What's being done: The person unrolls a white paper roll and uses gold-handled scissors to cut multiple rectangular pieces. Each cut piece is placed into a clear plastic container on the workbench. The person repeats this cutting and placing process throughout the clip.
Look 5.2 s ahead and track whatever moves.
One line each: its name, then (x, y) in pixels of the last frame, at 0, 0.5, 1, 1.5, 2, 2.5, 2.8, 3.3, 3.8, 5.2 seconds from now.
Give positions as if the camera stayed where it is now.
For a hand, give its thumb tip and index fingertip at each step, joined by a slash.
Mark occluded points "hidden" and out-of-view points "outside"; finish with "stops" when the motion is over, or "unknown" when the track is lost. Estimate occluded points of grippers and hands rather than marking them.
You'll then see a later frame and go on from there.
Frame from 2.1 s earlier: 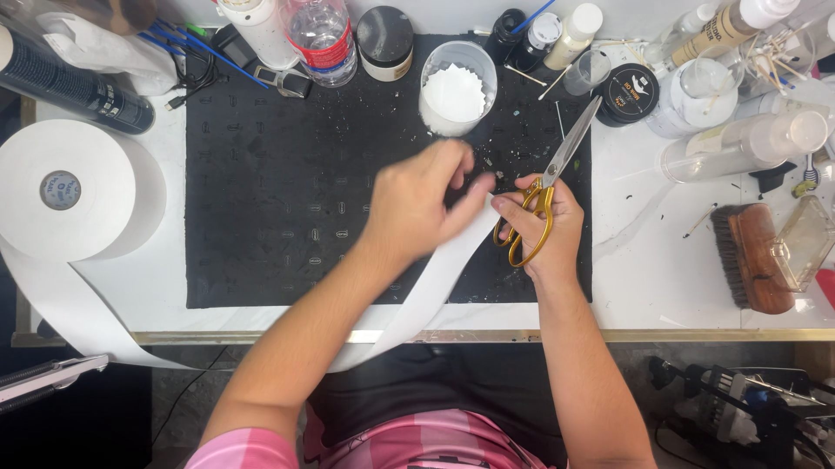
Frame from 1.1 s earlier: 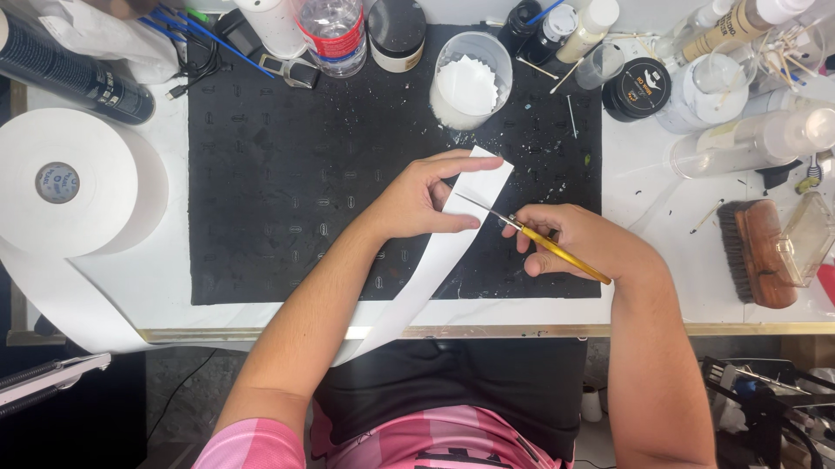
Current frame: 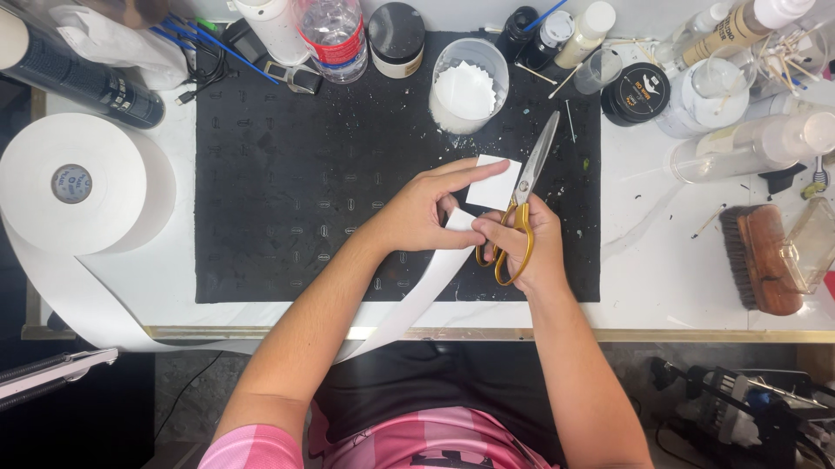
gold-handled scissors: (521, 199) (533, 200) (548, 185) (560, 196) (518, 228) (511, 225) (508, 226) (518, 230) stops
white paper strip from roll: (437, 271) (452, 266) (439, 273) (426, 236) (427, 249) (427, 250) (429, 250) (423, 248) (423, 249) (417, 255)
cut white paper piece: (493, 182) (478, 75) hidden hidden hidden hidden hidden hidden hidden hidden
left hand: (472, 237)/(501, 163) (502, 91)/(482, 94) (480, 247)/(471, 203) (463, 198)/(480, 163) (457, 221)/(481, 165) (454, 223)/(482, 168) (454, 224)/(484, 168) (450, 222)/(479, 162) (451, 224)/(478, 163) (454, 221)/(479, 148)
right hand: (484, 222)/(498, 206) (488, 218)/(503, 203) (503, 201)/(520, 186) (541, 214)/(537, 187) (515, 270)/(502, 231) (502, 261)/(503, 235) (508, 256)/(499, 241) (514, 270)/(504, 246) (511, 276)/(507, 246) (514, 268)/(514, 250)

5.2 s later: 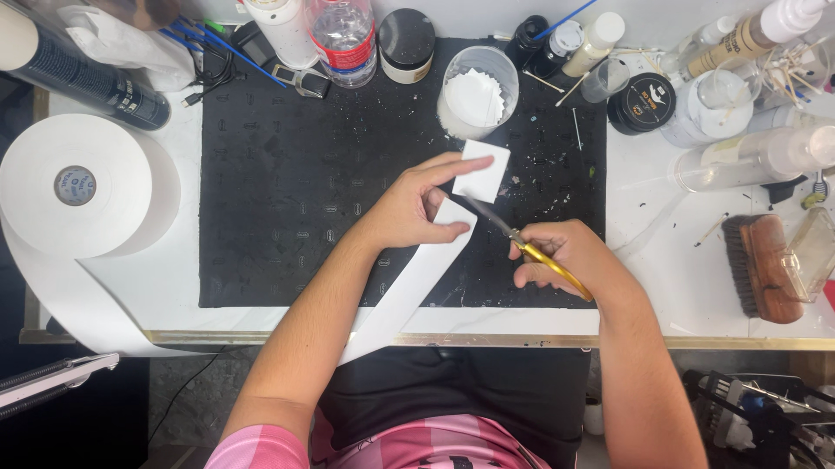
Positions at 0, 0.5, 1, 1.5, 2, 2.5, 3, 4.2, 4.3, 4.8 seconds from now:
gold-handled scissors: (521, 242) (533, 210) (558, 207) (575, 181) (544, 202) (543, 198) (540, 199) (519, 222) (516, 217) (511, 216)
white paper strip from roll: (424, 267) (442, 266) (467, 262) (483, 208) (453, 256) (456, 255) (449, 293) (427, 249) stops
cut white paper piece: (481, 171) (486, 143) hidden hidden hidden hidden hidden hidden hidden hidden
left hand: (461, 233)/(488, 162) (482, 181)/(492, 134) (471, 93)/(473, 89) (628, 293)/(660, 268) (543, 351)/(551, 312) (417, 392)/(402, 338) (474, 269)/(449, 232) (452, 219)/(482, 170) stops
right hand: (518, 280)/(519, 262) (480, 226)/(508, 211) (500, 218)/(530, 202) (494, 216)/(523, 195) (489, 215)/(520, 197) (488, 213)/(517, 196) (483, 213)/(515, 193) (509, 250)/(506, 225) (506, 248)/(503, 218) (500, 249)/(508, 224)

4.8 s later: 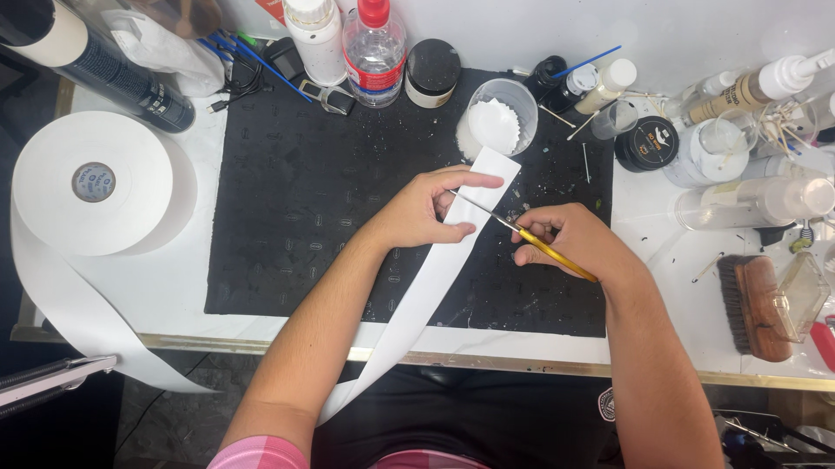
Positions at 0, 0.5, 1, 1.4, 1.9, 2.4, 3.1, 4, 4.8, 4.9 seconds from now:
gold-handled scissors: (522, 233) (533, 222) (534, 226) (535, 225) (542, 213) (548, 269) (521, 246) (534, 221) (540, 227) (542, 226)
white paper strip from roll: (441, 264) (439, 283) (451, 286) (463, 292) (449, 289) (441, 267) (435, 274) (435, 280) (457, 286) (460, 285)
cut white paper piece: hidden (497, 176) (497, 108) (506, 105) hidden hidden hidden hidden hidden hidden
left hand: (465, 235)/(497, 185) (474, 245)/(506, 178) (521, 125)/(499, 140) (520, 113)/(490, 132) (475, 255)/(475, 238) (466, 240)/(495, 187) (460, 247)/(494, 191) (476, 223)/(506, 165) (484, 111)/(489, 85) (492, 104)/(500, 89)
right hand: (511, 264)/(518, 240) (501, 241)/(507, 229) (491, 239)/(507, 223) (492, 237)/(508, 223) (505, 225)/(519, 214) (536, 308)/(536, 271) (512, 278)/(513, 257) (488, 236)/(510, 222) (494, 239)/(515, 225) (495, 238)/(516, 224)

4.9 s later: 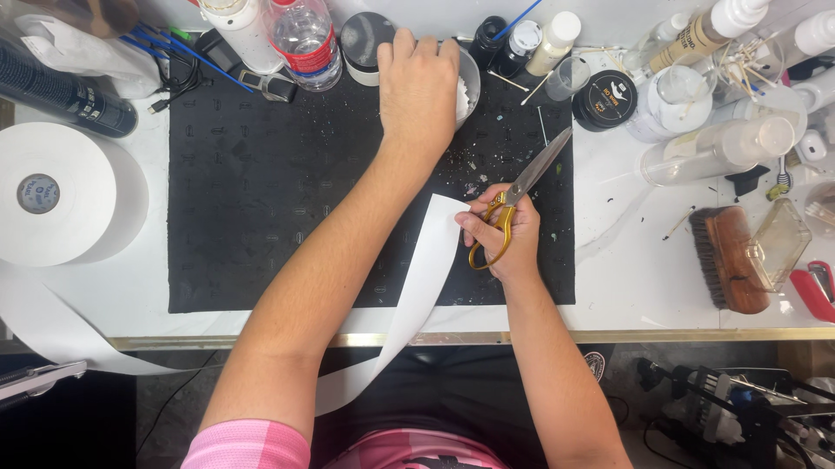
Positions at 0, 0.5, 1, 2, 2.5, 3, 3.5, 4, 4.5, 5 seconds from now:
gold-handled scissors: (509, 199) (521, 186) (523, 183) (504, 242) (488, 231) (489, 231) (488, 232) (487, 234) (511, 234) (522, 230)
white paper strip from roll: (429, 267) (424, 259) (417, 255) (403, 262) (402, 261) (402, 263) (399, 264) (391, 265) (404, 238) (401, 259)
cut white paper piece: hidden hidden hidden hidden hidden hidden hidden (434, 156) (440, 91) (442, 88)
left hand: (442, 75)/(446, 57) (439, 205)/(431, 186) (433, 214)/(424, 176) (429, 212)/(439, 182) (426, 216)/(435, 181) (426, 217)/(434, 181) (424, 221)/(433, 182) (423, 208)/(427, 160) (437, 147)/(441, 93) (422, 147)/(433, 107)
right hand: (462, 216)/(482, 200) (470, 197)/(493, 182) (475, 192)/(494, 176) (493, 274)/(499, 244) (482, 263)/(488, 236) (480, 262)/(488, 240) (478, 262)/(481, 239) (484, 255)/(483, 243) (506, 270)/(499, 246) (534, 261)/(504, 238)

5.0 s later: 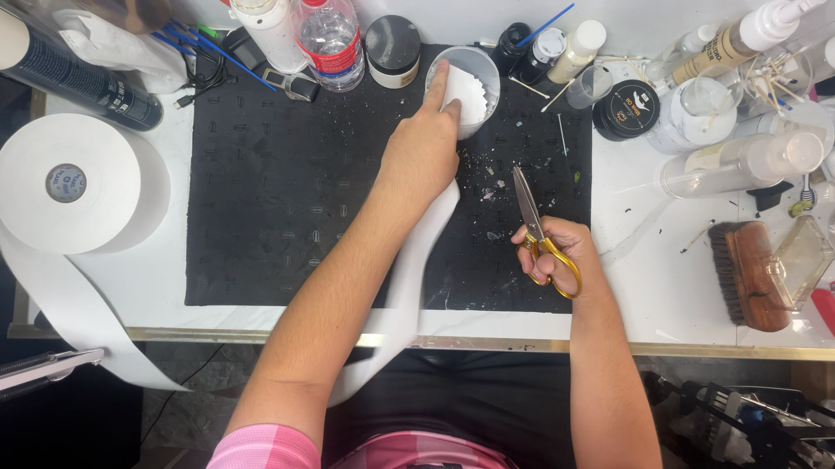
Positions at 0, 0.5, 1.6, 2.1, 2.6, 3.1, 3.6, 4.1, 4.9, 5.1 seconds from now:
gold-handled scissors: (538, 236) (532, 212) (529, 249) (516, 230) (514, 230) (517, 241) (530, 240) (547, 222) (547, 199) (543, 214)
white paper strip from roll: (414, 261) (445, 287) (430, 262) (427, 263) (427, 264) (413, 259) (436, 240) (458, 253) (449, 270) (442, 265)
cut white paper piece: hidden hidden hidden hidden hidden (453, 141) (462, 77) hidden hidden hidden
left hand: (439, 149)/(451, 110) (489, 206)/(493, 162) (464, 224)/(477, 168) (461, 224)/(474, 166) (460, 225)/(474, 168) (454, 201)/(453, 128) (462, 144)/(458, 70) (477, 175)/(482, 92) (475, 224)/(474, 204) (467, 217)/(479, 188)
right hand: (550, 267)/(518, 244) (495, 234)/(508, 212) (524, 290)/(519, 247) (509, 266)/(507, 240) (505, 264)/(510, 238) (510, 265)/(508, 246) (516, 275)/(515, 250) (521, 240)/(525, 222) (501, 213)/(523, 195) (516, 238)/(526, 208)

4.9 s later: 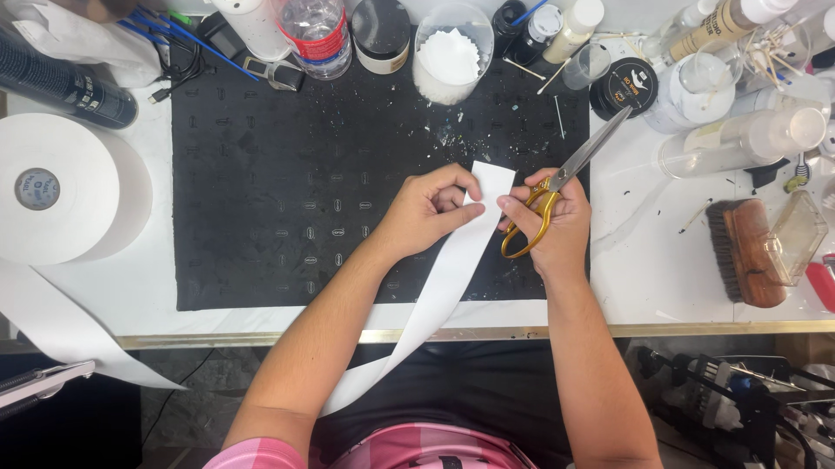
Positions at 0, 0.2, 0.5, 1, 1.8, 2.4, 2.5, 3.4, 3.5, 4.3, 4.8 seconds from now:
gold-handled scissors: (553, 185) (549, 200) (567, 242) (525, 228) (526, 224) (533, 230) (533, 231) (530, 197) (538, 187) (539, 238) (524, 223)
white paper strip from roll: (454, 261) (447, 256) (447, 253) (439, 260) (430, 261) (428, 223) (425, 230) (459, 265) (447, 259) (434, 258) (433, 259)
cut white paper piece: hidden hidden hidden hidden (475, 154) (460, 52) (458, 50) hidden hidden hidden hidden
left hand: (479, 212)/(479, 191) (471, 205)/(484, 175) (473, 216)/(486, 168) (472, 226)/(489, 171) (465, 214)/(479, 150) (454, 129)/(462, 54) (447, 132)/(454, 69) (501, 215)/(499, 146) (485, 215)/(474, 162) (465, 220)/(479, 172) (463, 223)/(479, 174)
right hand: (506, 200)/(529, 181) (522, 225)/(531, 194) (566, 288)/(542, 237) (525, 270)/(510, 234) (528, 245)/(520, 234) (530, 258)/(520, 241) (530, 262)/(520, 242) (493, 218)/(509, 194) (494, 205)/(511, 189) (535, 278)/(524, 243) (520, 264)/(510, 231)

